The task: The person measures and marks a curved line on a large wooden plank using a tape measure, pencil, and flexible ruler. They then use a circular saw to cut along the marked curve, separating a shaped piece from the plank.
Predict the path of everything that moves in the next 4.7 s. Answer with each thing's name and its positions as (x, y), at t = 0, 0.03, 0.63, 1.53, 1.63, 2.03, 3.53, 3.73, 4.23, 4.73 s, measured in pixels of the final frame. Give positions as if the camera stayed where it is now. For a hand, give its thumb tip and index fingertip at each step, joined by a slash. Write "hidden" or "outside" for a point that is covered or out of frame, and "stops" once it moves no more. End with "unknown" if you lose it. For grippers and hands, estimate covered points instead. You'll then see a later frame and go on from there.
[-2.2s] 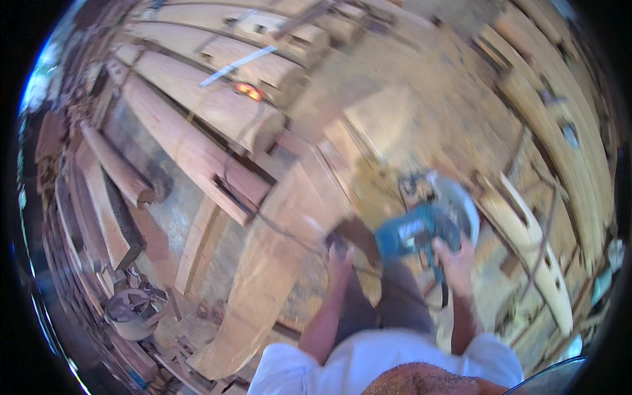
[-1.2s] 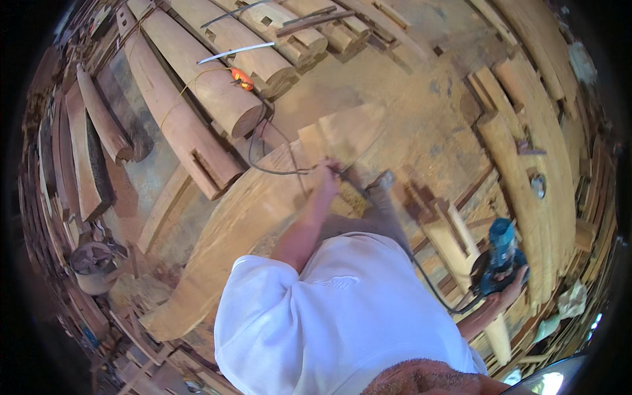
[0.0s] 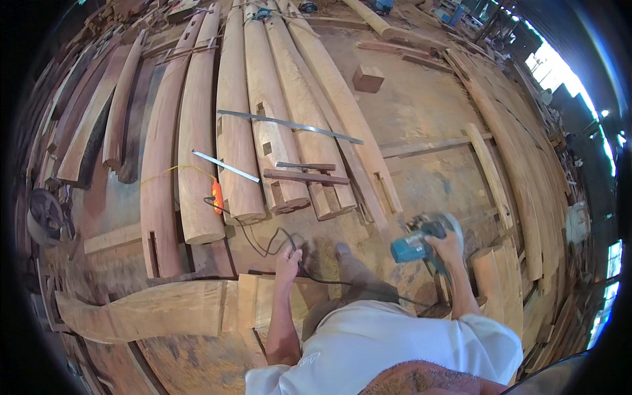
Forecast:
teal circular saw: (425, 242) (420, 230) (320, 125) (297, 127) (297, 127) (302, 128) (294, 186) (294, 186) (294, 186) hidden
black power cord: (301, 269) (302, 267) (305, 225) (308, 240) stops
left hand: (298, 252)/(298, 248) (299, 246)/(299, 242) (318, 291)/(317, 294) (360, 309)/(364, 310) (359, 309)/(363, 310) (364, 305)/(368, 307) (374, 341)/(376, 339) (370, 355)/(371, 352) outside outside
right hand: (428, 241)/(431, 237) (423, 230)/(426, 226) (335, 139)/(329, 131) (316, 141)/(306, 137) (318, 142)/(308, 137) (322, 143)/(313, 137) (330, 246)/(327, 242) (322, 256)/(320, 253) (336, 316)/(336, 312) (266, 351)/(269, 346)

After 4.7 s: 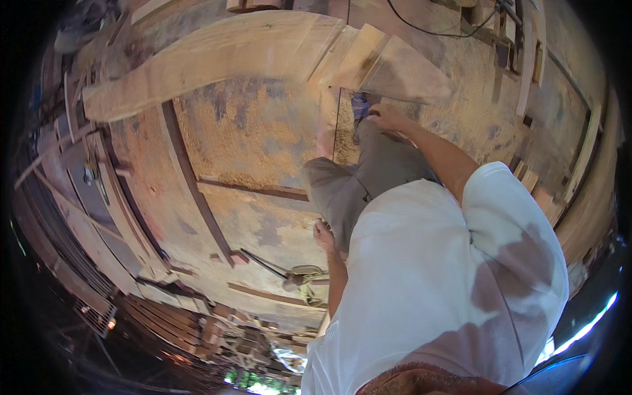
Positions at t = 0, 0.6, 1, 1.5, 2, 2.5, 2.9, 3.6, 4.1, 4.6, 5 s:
thick wooden offcut strip: (334, 55) (334, 55) (334, 55) (334, 55) (334, 55) (334, 55) (321, 76) (266, 133) (243, 142) (258, 125) (266, 151)
thin wooden offcut strip: hidden (367, 51) (371, 52) (367, 45) (382, 47) (348, 82) (354, 27) (336, 114) (338, 97) (341, 80) (343, 67)
left hand: (316, 219)/(322, 219) (275, 38)/(251, 39) (276, 34)/(253, 36) (276, 36)/(253, 37) (279, 36)/(255, 37) (277, 34)/(254, 35) (323, 99)/(329, 82) (258, 168)/(251, 150) (245, 176)/(238, 161) (260, 158)/(259, 140) (261, 175)/(260, 159)
right hand: (365, 119)/(368, 115) (338, 67)/(350, 64) (358, 62)/(377, 60) (355, 59)/(369, 56) (379, 48)/(388, 46) (341, 79)/(348, 77) (356, 35)/(360, 30) (317, 93)/(314, 84) (307, 95)/(303, 82) (317, 99)/(318, 93) (356, 52)/(370, 38)

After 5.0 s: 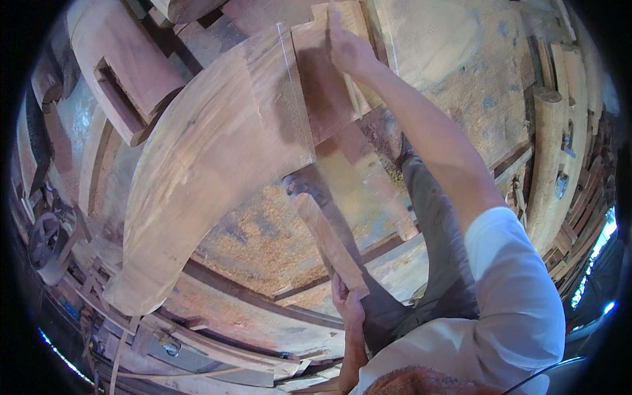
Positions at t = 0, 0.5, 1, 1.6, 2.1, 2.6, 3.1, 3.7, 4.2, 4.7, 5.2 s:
thick wooden offcut strip: (331, 244) (342, 221) (417, 40) hidden hidden (510, 88) stops
thin wooden offcut strip: (351, 84) hidden hidden hidden hidden hidden (489, 65) stops
left hand: (356, 289)/(339, 269) (359, 280)/(343, 258) (460, 243)/(445, 215) (433, 284)/(429, 275) (407, 292)/(405, 282) (395, 297)/(393, 286) outside unknown
right hand: (345, 49)/(344, 17) (384, 161)/(380, 149) (480, 138)/(464, 105) (402, 142)/(384, 108) (234, 292)/(224, 276) (284, 331)/(281, 325) (358, 322)/(357, 318) (400, 311)/(398, 310) (406, 281)/(404, 278) (455, 249)/(452, 250) (435, 236)/(433, 221)

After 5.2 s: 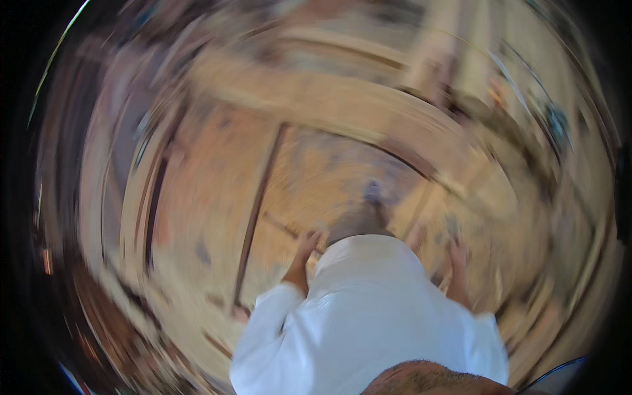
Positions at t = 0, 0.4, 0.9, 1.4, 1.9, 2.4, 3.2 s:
left hand: (331, 224)/(331, 228) (322, 204)/(321, 208) (346, 109)/(345, 114) (399, 172)/(392, 174) (400, 159)/(396, 155) (498, 187)/(493, 186) (518, 234)/(513, 231)
right hand: (457, 240)/(457, 240) (439, 258)/(438, 259) (408, 239)/(408, 242) (401, 291)/(397, 291) (418, 263)/(417, 263) (417, 274)/(411, 272) (498, 314)/(492, 315)

